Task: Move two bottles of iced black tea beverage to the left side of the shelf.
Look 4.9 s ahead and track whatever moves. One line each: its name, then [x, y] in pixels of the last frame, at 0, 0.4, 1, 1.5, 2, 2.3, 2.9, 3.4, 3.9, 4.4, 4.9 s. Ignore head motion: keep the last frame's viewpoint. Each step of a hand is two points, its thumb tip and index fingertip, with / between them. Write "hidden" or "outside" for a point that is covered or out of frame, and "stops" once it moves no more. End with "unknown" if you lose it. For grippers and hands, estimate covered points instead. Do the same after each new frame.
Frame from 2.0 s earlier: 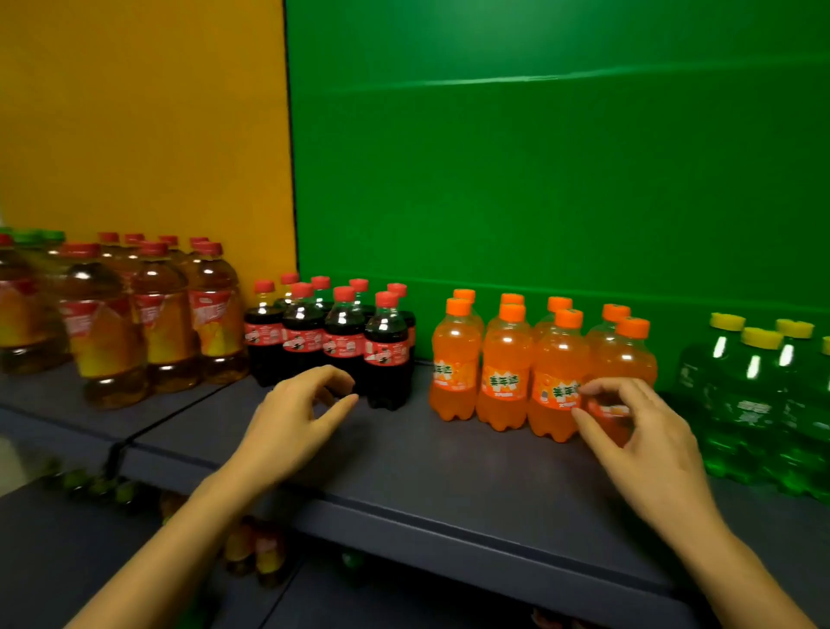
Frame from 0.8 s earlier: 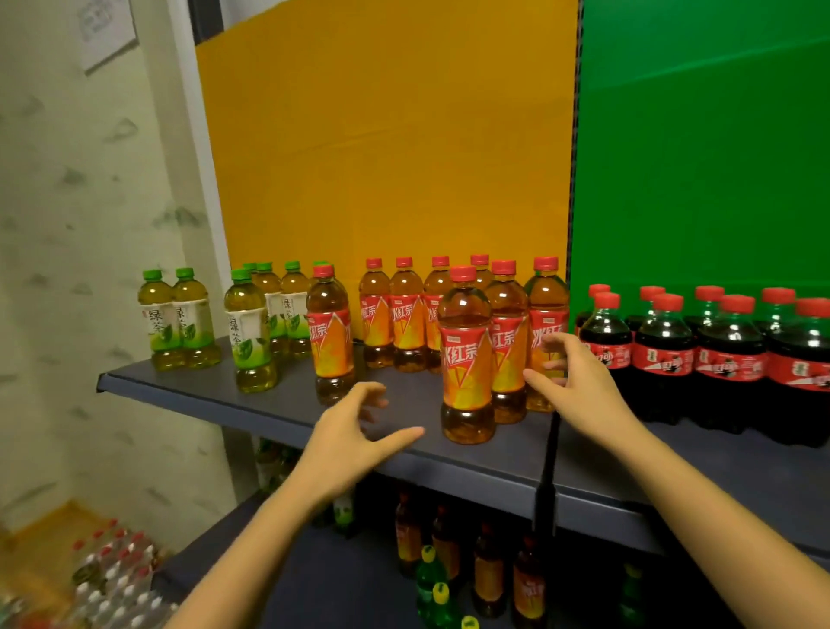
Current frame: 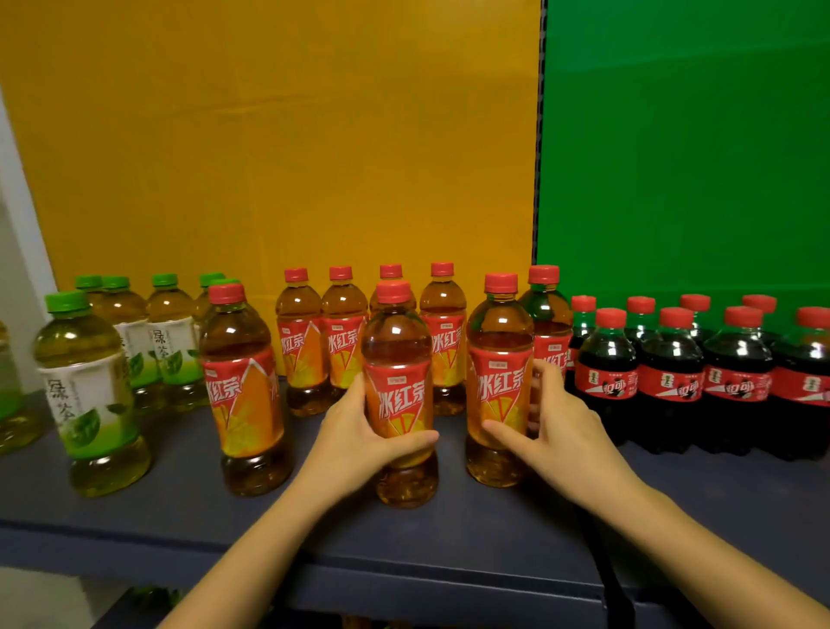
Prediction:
red-capped iced black tea bottle: [399, 393] [372, 369] [379, 359] stops
red-capped iced black tea bottle: [499, 380] [456, 374] [439, 356] stops
red-capped iced black tea bottle: [243, 389] [243, 389] [243, 389] [243, 389] [243, 389] [244, 390] [292, 375] [283, 362] [283, 361] [278, 362] [276, 359]
red-capped iced black tea bottle: [547, 350] [547, 350] [547, 350] [547, 350] [547, 350] [539, 363] [503, 389] [347, 376] [329, 368] [329, 364] [330, 359]
left hand: [441, 437]/[398, 361] [401, 404]/[369, 352] [396, 398]/[371, 355] [398, 406]/[366, 354] [248, 418]/[219, 382] [246, 424]/[222, 368] [312, 401]/[291, 361] [304, 385]/[280, 358] [288, 409]/[276, 371] [284, 403]/[266, 374] [271, 410]/[245, 420]
right hand: [477, 421]/[514, 348] [425, 407]/[475, 342] [416, 387]/[456, 344] [419, 383]/[454, 343] [520, 375]/[556, 345] [499, 391]/[559, 348] [453, 427]/[490, 379] [292, 413]/[342, 361] [285, 400]/[339, 356] [295, 412]/[339, 380] [298, 397]/[323, 409]

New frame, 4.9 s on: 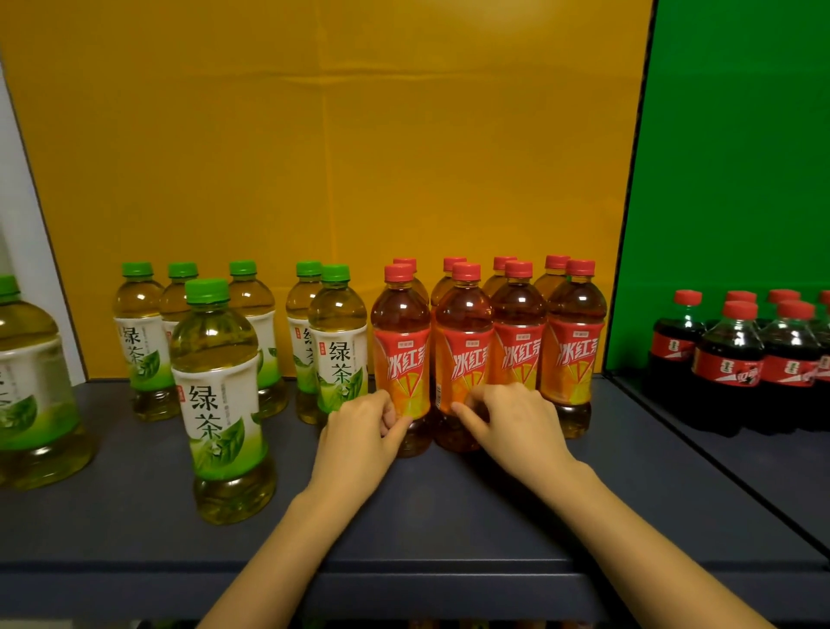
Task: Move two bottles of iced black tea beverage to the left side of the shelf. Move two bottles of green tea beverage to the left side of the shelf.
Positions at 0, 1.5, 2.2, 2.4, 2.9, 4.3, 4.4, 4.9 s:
green-capped green tea bottle: [220, 401] [201, 390] [216, 362] [220, 360] [224, 359] [205, 358] stops
green-capped green tea bottle: [340, 354] [341, 357] [331, 357] [328, 358] [302, 359] [270, 361] stops
green-capped green tea bottle: hidden outside outside outside outside outside outside [3, 381]
green-capped green tea bottle: [29, 384] [29, 384] [29, 384] [29, 384] [29, 384] [37, 382] [43, 382] [142, 374]
left hand: [411, 411]/[390, 423] [228, 446]/[205, 391] [229, 415]/[216, 363] [235, 411]/[222, 361] [238, 410]/[219, 366] outside outside [16, 443]/[15, 394]
right hand: [449, 396]/[467, 407] [312, 389]/[354, 332] [301, 390]/[344, 343] [286, 393]/[343, 340] [264, 395]/[306, 347] outside/[79, 360] outside/[70, 374] [87, 433]/[159, 375]

